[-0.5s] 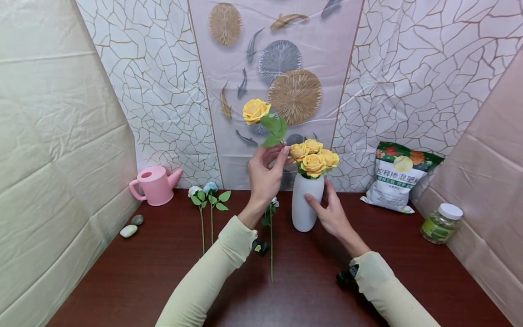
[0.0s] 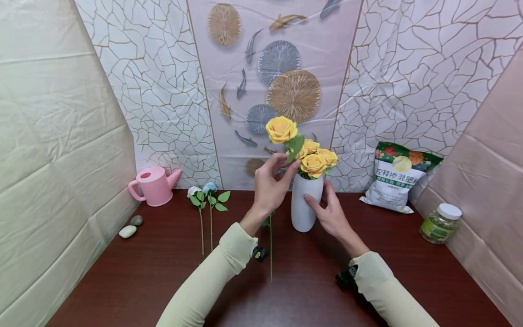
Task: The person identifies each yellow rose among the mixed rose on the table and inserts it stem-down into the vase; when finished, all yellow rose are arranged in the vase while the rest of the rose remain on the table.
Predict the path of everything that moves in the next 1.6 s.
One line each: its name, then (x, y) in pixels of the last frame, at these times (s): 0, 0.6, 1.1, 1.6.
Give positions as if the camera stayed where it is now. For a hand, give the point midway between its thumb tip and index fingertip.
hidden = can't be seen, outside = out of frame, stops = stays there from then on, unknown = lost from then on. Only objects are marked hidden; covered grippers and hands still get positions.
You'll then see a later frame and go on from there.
yellow rose: (281, 130) (287, 146) (286, 153) (284, 147)

